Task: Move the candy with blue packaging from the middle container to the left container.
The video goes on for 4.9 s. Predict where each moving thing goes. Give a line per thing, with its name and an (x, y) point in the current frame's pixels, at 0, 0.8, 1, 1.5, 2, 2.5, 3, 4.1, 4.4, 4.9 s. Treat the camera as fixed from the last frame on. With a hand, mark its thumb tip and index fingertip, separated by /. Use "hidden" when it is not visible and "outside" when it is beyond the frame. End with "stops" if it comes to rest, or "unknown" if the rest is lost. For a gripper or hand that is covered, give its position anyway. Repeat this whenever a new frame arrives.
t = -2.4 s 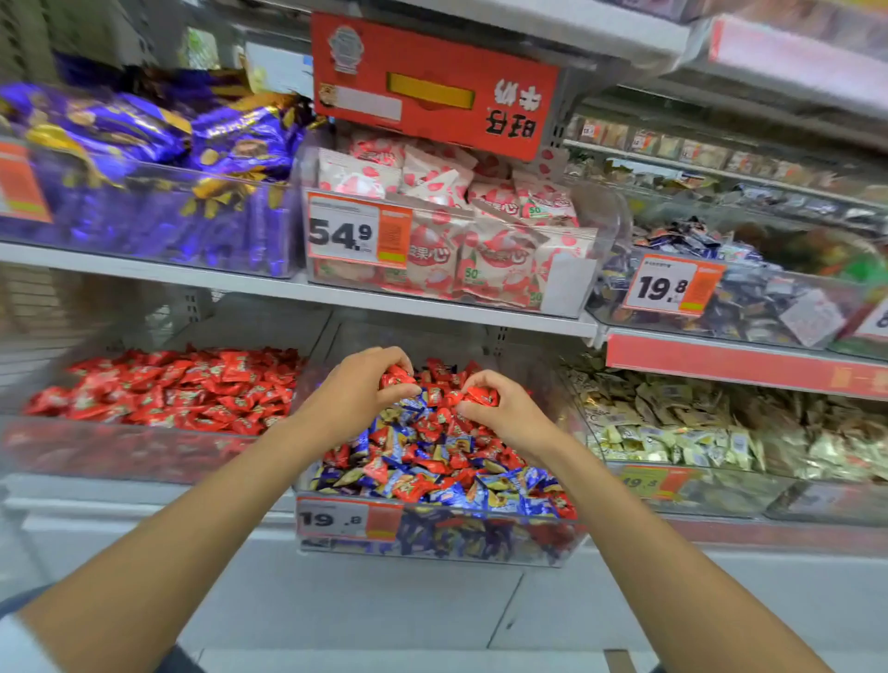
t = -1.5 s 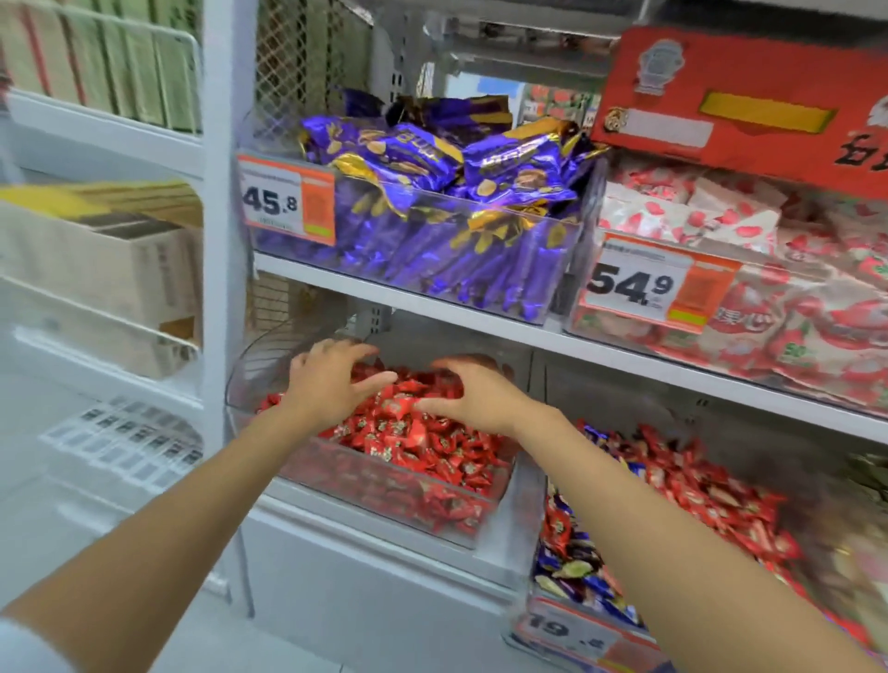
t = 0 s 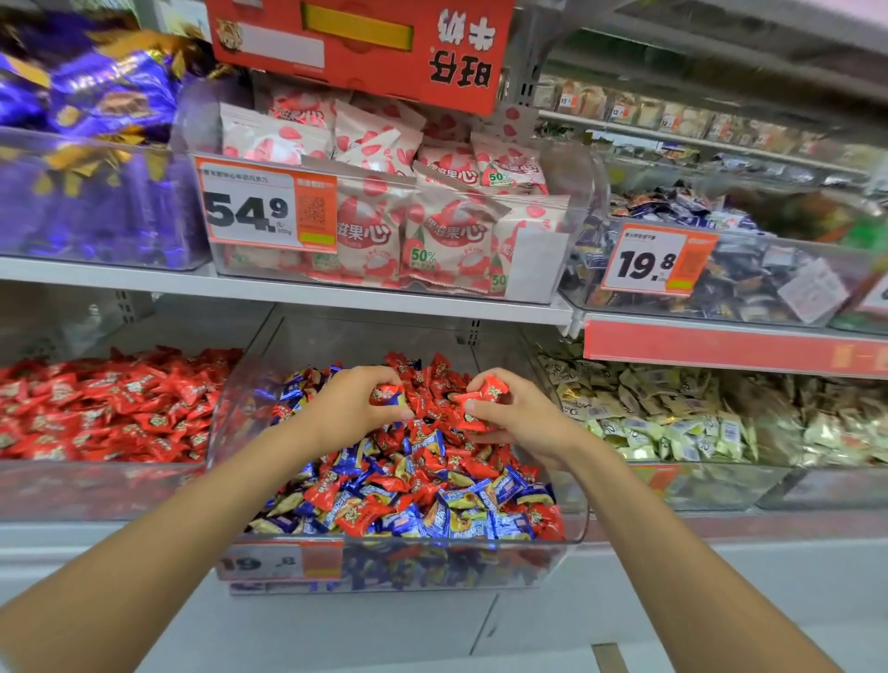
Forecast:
bunch of red-wrapped candies: (387, 395) (393, 389) (381, 391) (352, 384) (315, 367) outside hidden hidden hidden hidden
bunch of red-wrapped candies: (484, 397) (465, 388) (433, 400) (445, 381) (427, 395) (127, 344) hidden hidden hidden hidden
left hand: (414, 411)/(403, 398) (411, 398)/(402, 369) (394, 395)/(387, 367) (373, 389)/(361, 373) (340, 379)/(333, 369) (21, 346)/(7, 341) (125, 365)/(116, 338) (421, 440)/(398, 439) (396, 428)/(395, 418) (388, 431)/(385, 410)
right hand: (463, 406)/(467, 396) (454, 399)/(446, 377) (406, 418)/(415, 376) (422, 389)/(419, 372) (400, 402)/(401, 391) (98, 365)/(92, 347) (177, 371)/(145, 345) (453, 469)/(452, 452) (482, 424)/(462, 425) (457, 416)/(463, 418)

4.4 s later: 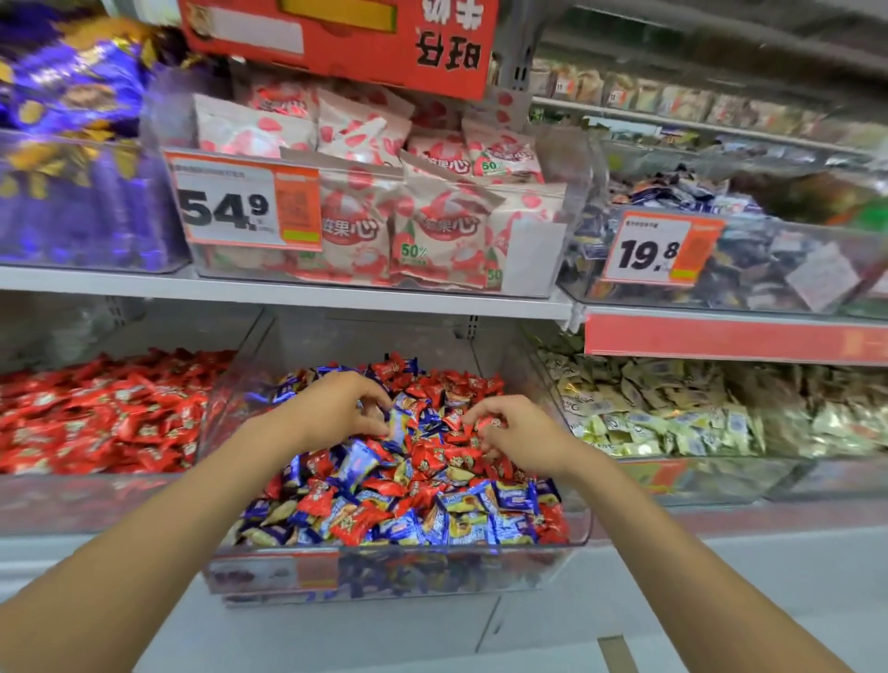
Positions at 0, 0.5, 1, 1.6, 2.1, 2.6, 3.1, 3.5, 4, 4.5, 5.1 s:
bunch of red-wrapped candies: hidden (379, 415) (366, 448) (330, 410) (301, 427) (326, 468) (320, 449) (336, 450) (336, 429) (365, 413) (442, 467)
bunch of red-wrapped candies: hidden (469, 414) (446, 431) (457, 436) (403, 472) (452, 425) (390, 491) (474, 416) (434, 436) (473, 409) (541, 406)
left hand: (392, 430)/(391, 420) (384, 433)/(380, 412) (399, 475)/(393, 471) (364, 415)/(354, 420) (330, 434)/(364, 390) (345, 511)/(358, 457) (345, 462)/(330, 460) (357, 470)/(361, 442) (355, 442)/(361, 428) (389, 419)/(400, 399) (465, 488)/(463, 482)
right hand: (481, 422)/(461, 424) (455, 416)/(462, 417) (408, 440)/(429, 454) (424, 449)/(452, 452) (373, 503)/(379, 487) (427, 435)/(418, 429) (362, 522)/(359, 511) (456, 438)/(454, 416) (410, 465)/(426, 438) (461, 437)/(462, 414) (516, 431)/(522, 407)

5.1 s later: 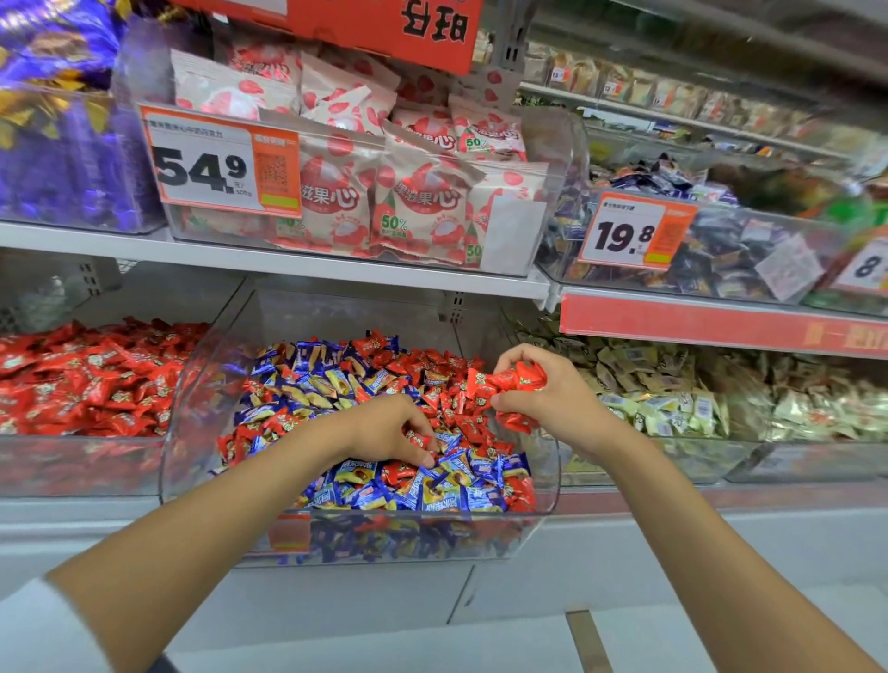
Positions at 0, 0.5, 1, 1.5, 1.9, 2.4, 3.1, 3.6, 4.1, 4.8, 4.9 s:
bunch of red-wrapped candies: (418, 440) (323, 360) outside hidden hidden hidden hidden hidden hidden hidden hidden
bunch of red-wrapped candies: (515, 382) (428, 369) (86, 307) hidden hidden hidden hidden hidden hidden hidden hidden
bunch of red-wrapped candies: hidden hidden hidden hidden hidden (300, 413) (299, 392) (284, 424) (334, 352) (354, 341) (348, 338)
bunch of red-wrapped candies: hidden hidden hidden hidden hidden (394, 417) (394, 412) (418, 393) (472, 372) (409, 366) (406, 373)
left hand: (439, 461)/(437, 456) (347, 359)/(349, 362) outside (152, 352)/(157, 327) (365, 450)/(366, 423) (328, 448)/(332, 429) (321, 407)/(324, 397) (292, 453)/(307, 431) (348, 351)/(361, 356) (373, 347)/(359, 342) (370, 344)/(358, 339)
right hand: (490, 405)/(496, 382) (402, 395)/(409, 370) (73, 332)/(64, 303) (310, 355)/(304, 336) (442, 425)/(432, 421) (403, 422)/(393, 411) (365, 430)/(376, 426) (385, 416)/(408, 408) (443, 366)/(446, 377) (382, 374)/(403, 371) (378, 384)/(402, 381)

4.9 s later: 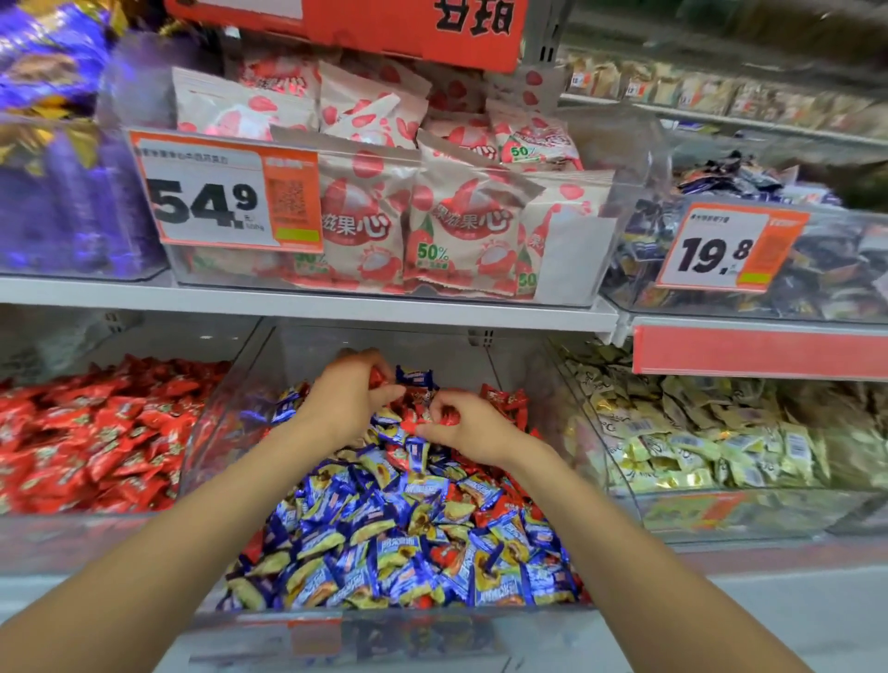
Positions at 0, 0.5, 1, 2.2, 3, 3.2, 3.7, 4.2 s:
bunch of red-wrapped candies: (377, 377) (410, 413) (361, 411) (340, 448) outside hidden hidden hidden
bunch of red-wrapped candies: (444, 415) (517, 438) (510, 404) (437, 421) (95, 377) hidden hidden hidden
left hand: (402, 384)/(389, 378) (432, 418)/(437, 415) (380, 422)/(380, 422) (350, 449)/(341, 457) outside (6, 386)/(12, 378) (205, 446)/(233, 404) (207, 451)/(232, 402)
right hand: (412, 429)/(440, 425) (486, 440)/(481, 459) (467, 397)/(486, 425) (421, 431)/(415, 409) (63, 397)/(50, 383) (46, 408)/(75, 349) (288, 489)/(268, 465) (344, 462)/(336, 461)

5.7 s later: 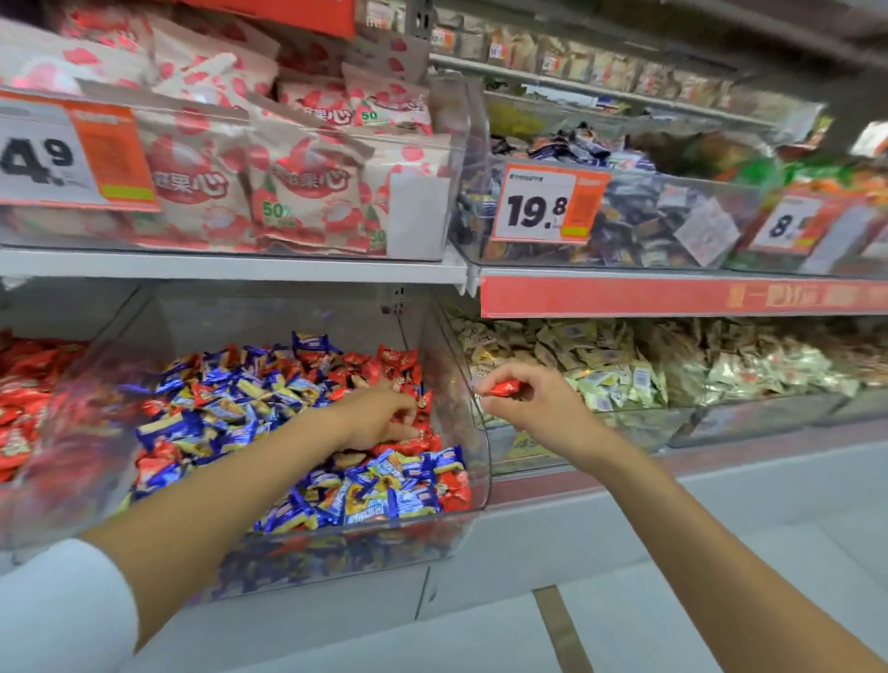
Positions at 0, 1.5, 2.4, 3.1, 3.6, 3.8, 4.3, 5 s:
bunch of red-wrapped candies: (405, 415) (225, 386) (304, 393) (351, 440) (308, 394) (241, 393) outside hidden
bunch of red-wrapped candies: (505, 389) (358, 431) (410, 388) (421, 391) (394, 376) (356, 376) outside hidden
left hand: (416, 436)/(405, 431) (274, 393)/(232, 398) (338, 399)/(336, 399) (363, 461)/(376, 433) (329, 401)/(336, 381) (277, 404)/(278, 397) outside (299, 385)/(302, 347)
right hand: (481, 401)/(478, 398) (339, 462)/(335, 411) (390, 406)/(366, 388) (393, 404)/(379, 388) (368, 384)/(378, 397) (328, 370)/(333, 404) outside (416, 412)/(445, 385)

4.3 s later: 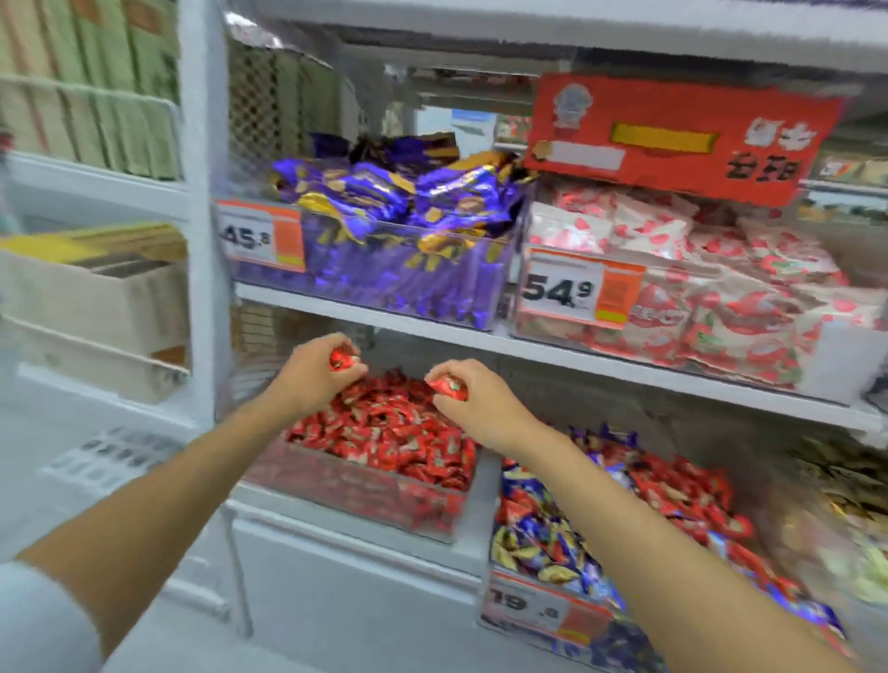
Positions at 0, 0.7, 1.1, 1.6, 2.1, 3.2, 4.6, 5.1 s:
bunch of red-wrapped candies: hidden hidden (721, 512) (634, 505) (610, 494) (617, 480) (612, 468) (650, 513)
bunch of red-wrapped candies: hidden hidden hidden hidden hidden (705, 507) (692, 519) (768, 514)
left hand: (369, 375)/(360, 364) (674, 485)/(659, 447) (761, 558)/(729, 480) (651, 528)/(646, 521) (633, 515)/(625, 478) (648, 498)/(634, 497) (646, 493)/(635, 477) (669, 533)/(666, 521)
right hand: (436, 403)/(426, 380) (793, 552)/(798, 527) (798, 561)/(798, 496) (800, 562)/(795, 501) (671, 516)/(664, 480) (663, 501)/(682, 522) (672, 522)/(658, 511) (737, 517)/(740, 525)

